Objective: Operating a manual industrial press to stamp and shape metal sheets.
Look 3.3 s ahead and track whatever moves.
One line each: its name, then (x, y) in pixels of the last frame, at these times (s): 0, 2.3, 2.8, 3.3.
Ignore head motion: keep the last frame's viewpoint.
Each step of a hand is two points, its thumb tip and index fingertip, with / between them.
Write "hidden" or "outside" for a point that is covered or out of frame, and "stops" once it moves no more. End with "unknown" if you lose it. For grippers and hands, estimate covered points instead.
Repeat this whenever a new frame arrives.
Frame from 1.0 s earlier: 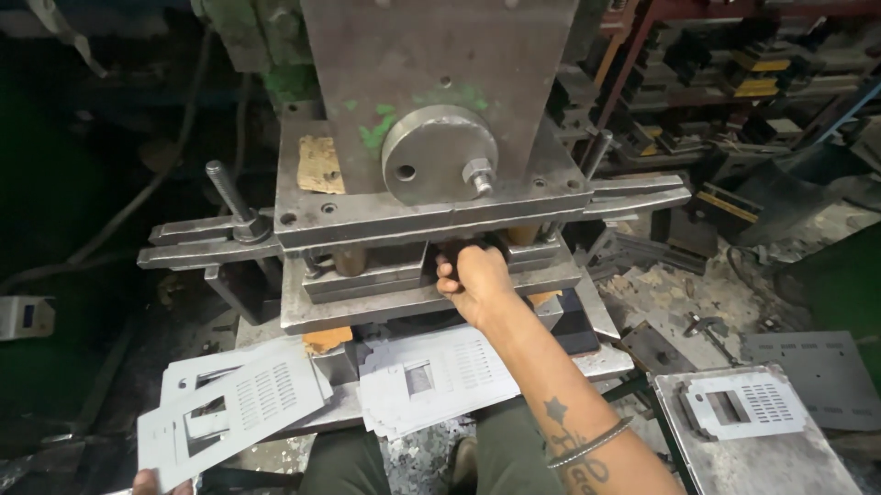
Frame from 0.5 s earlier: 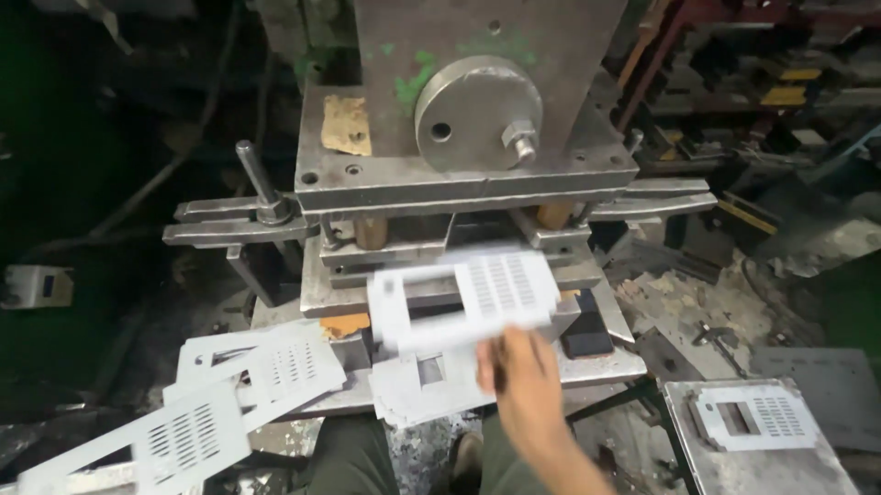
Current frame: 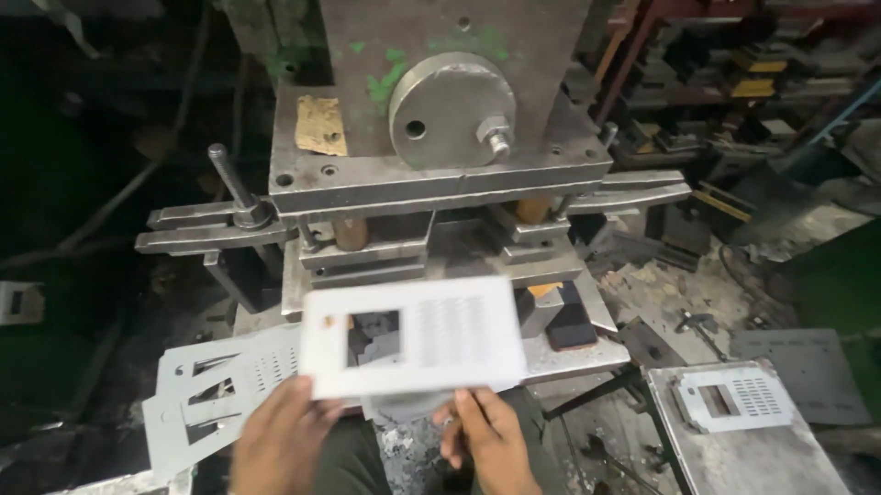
white slotted metal plate: (410, 337) hidden (443, 276) hidden
white slotted metal plate: (227, 406) hidden hidden (399, 352)
right hand: (465, 394)/(449, 397) (450, 251)/(439, 243) (475, 295)/(472, 313) (468, 400)/(456, 405)

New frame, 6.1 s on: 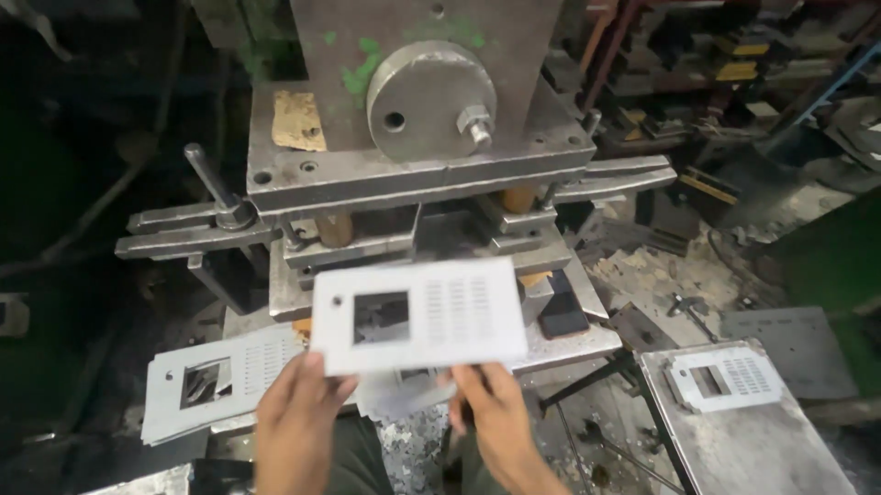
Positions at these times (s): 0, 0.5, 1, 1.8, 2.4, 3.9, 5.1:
white slotted metal plate: (417, 315) (430, 259) (441, 211) (437, 254) (434, 287) (431, 363) (431, 363)
white slotted metal plate: (220, 381) (220, 381) (220, 381) (220, 381) (244, 367) (420, 249) (435, 222)
left hand: (303, 364)/(327, 360) (342, 343)/(360, 333) (193, 350)/(200, 345) (255, 432)/(256, 324) (250, 424)/(249, 329) (267, 401)/(246, 315) (277, 424)/(268, 337)
right hand: (463, 371)/(450, 373) (433, 231)/(423, 233) (442, 234)/(438, 230) (438, 240)/(430, 232) (472, 312)/(462, 319) (446, 236)/(431, 247) (457, 240)/(449, 228)

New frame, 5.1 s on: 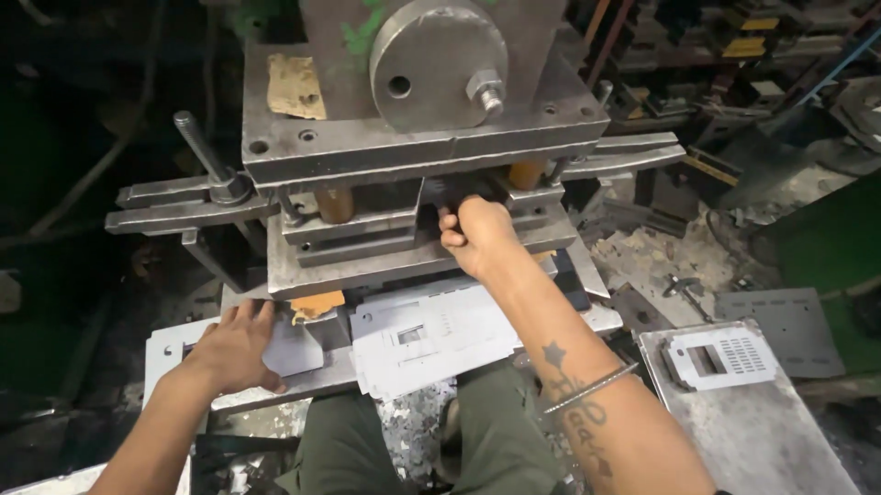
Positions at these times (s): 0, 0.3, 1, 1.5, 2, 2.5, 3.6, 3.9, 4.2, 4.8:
white slotted metal plate: (438, 193) (439, 190) (439, 190) (438, 223) (438, 262) (432, 332) stops
white slotted metal plate: (234, 352) (234, 352) (234, 352) (234, 352) (234, 352) (265, 379) (458, 195) (450, 186) (447, 186) (444, 207)
left hand: (277, 393)/(267, 307) (276, 391)/(265, 303) (277, 390)/(262, 299) (275, 388)/(260, 298) (273, 384)/(263, 301) (284, 436)/(262, 339) (293, 371)/(254, 298) (293, 369)/(249, 298) (296, 368)/(251, 299) (258, 392)/(254, 299)
right hand: (459, 212)/(451, 199) (450, 210)/(442, 198) (446, 211)/(436, 201) (447, 211)/(440, 198) (482, 282)/(479, 295) (414, 414)/(408, 424) (458, 228)/(440, 235) (449, 203)/(429, 205) (444, 209)/(433, 201) (446, 211)/(436, 200)

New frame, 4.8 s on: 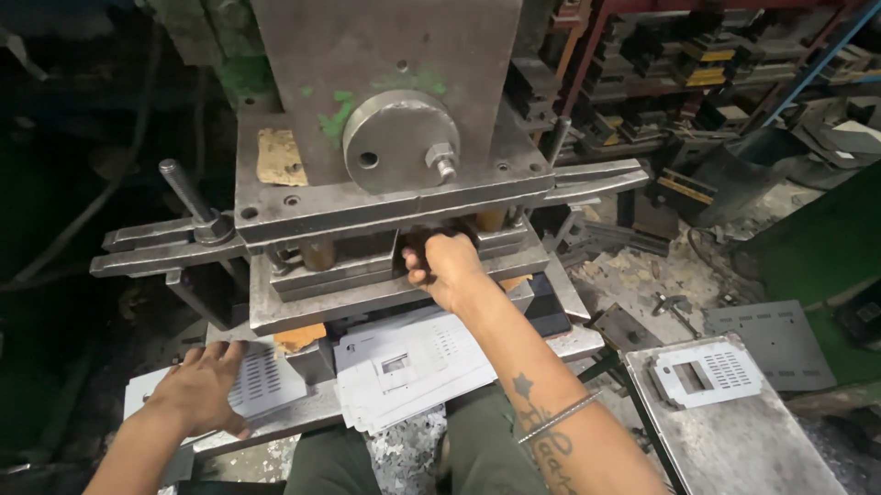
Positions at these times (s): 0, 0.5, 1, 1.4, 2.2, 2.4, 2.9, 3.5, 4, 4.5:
white slotted metal plate: (417, 248) (408, 277) (420, 371) (420, 371) (420, 371) (420, 371) (420, 371) (420, 371) hidden hidden
white slotted metal plate: (218, 389) (218, 389) (244, 435) (385, 406) (430, 234) (425, 232) (420, 231) (419, 298) (419, 356) (420, 369)
white slotted metal plate: hidden hidden (216, 396) (216, 396) (216, 396) (216, 396) (216, 396) (216, 396) (220, 391) (281, 440)
left hand: (240, 442)/(237, 345) (240, 435)/(238, 344) outside/(234, 391) (346, 464)/(317, 379) (272, 430)/(238, 351) (269, 431)/(239, 350) (267, 433)/(236, 350) (241, 445)/(248, 346) (239, 438)/(229, 345) outside/(265, 436)
right hand: (426, 249)/(415, 239) (448, 289)/(443, 298) (440, 425)/(431, 438) (422, 414)/(414, 414) (420, 254)/(407, 266) (425, 246)/(408, 254) (421, 248)/(411, 248) (429, 252)/(414, 245) (461, 379)/(454, 394) (380, 470)/(362, 463)

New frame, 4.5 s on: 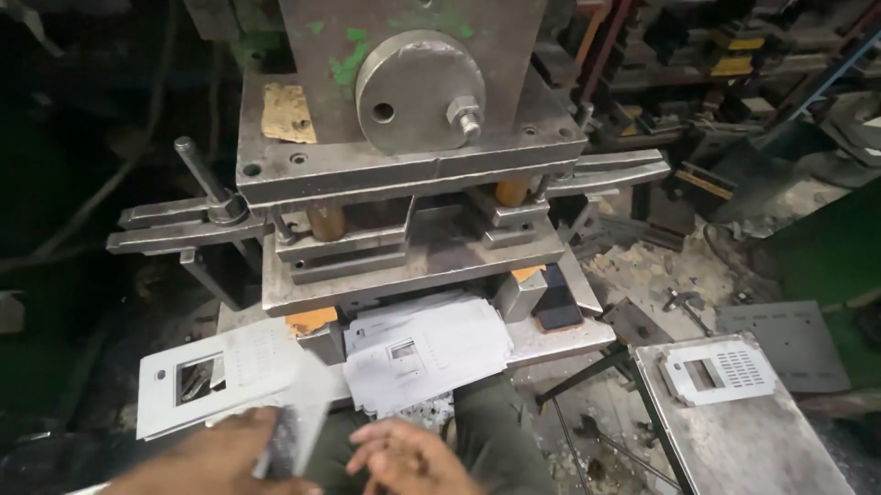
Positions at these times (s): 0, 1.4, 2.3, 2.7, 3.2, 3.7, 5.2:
white slotted metal plate: (282, 419) (425, 210) (428, 210) (431, 264) (434, 338) (423, 354) (423, 354)
white slotted metal plate: (218, 375) (218, 375) (218, 375) (218, 375) (219, 375) (242, 342) (410, 230)
left hand: (292, 489)/(268, 415) (262, 412)/(259, 318) (265, 409)/(257, 321) (264, 412)/(258, 323) (251, 424)/(242, 331) (263, 401)/(230, 322) (276, 421)/(219, 354)
right hand: (381, 453)/(363, 446) (441, 227)/(427, 231) (443, 232)/(436, 226) (444, 236)/(436, 222) (480, 367)/(475, 379) (447, 407)/(436, 428) (432, 239)/(416, 252)

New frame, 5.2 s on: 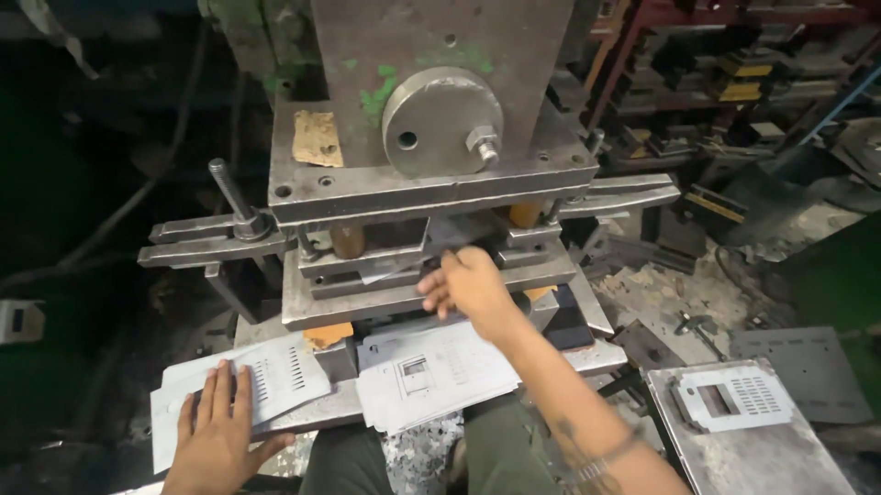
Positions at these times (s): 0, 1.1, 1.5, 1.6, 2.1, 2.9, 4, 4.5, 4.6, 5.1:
white slotted metal plate: (427, 249) (447, 232) (445, 232) (445, 229) (443, 274) (439, 370) stops
white slotted metal plate: (245, 389) (245, 389) (245, 389) (245, 389) (245, 389) (240, 414) (432, 243) (446, 232) stops
left hand: (291, 437)/(238, 370) (297, 442)/(239, 368) (295, 441)/(237, 372) (295, 439)/(237, 372) (291, 441)/(236, 374) (206, 453)/(215, 421) (270, 444)/(227, 375) (267, 448)/(224, 383) (268, 450)/(226, 385) (249, 444)/(232, 379)
right hand: (448, 258)/(432, 270) (457, 248)/(453, 243) (453, 255)/(445, 249) (452, 253)/(444, 247) (450, 254)/(445, 248) (472, 415)/(465, 432) (459, 292)/(444, 295) (457, 243)/(446, 248) (456, 251)/(444, 245) (451, 254)/(439, 245)

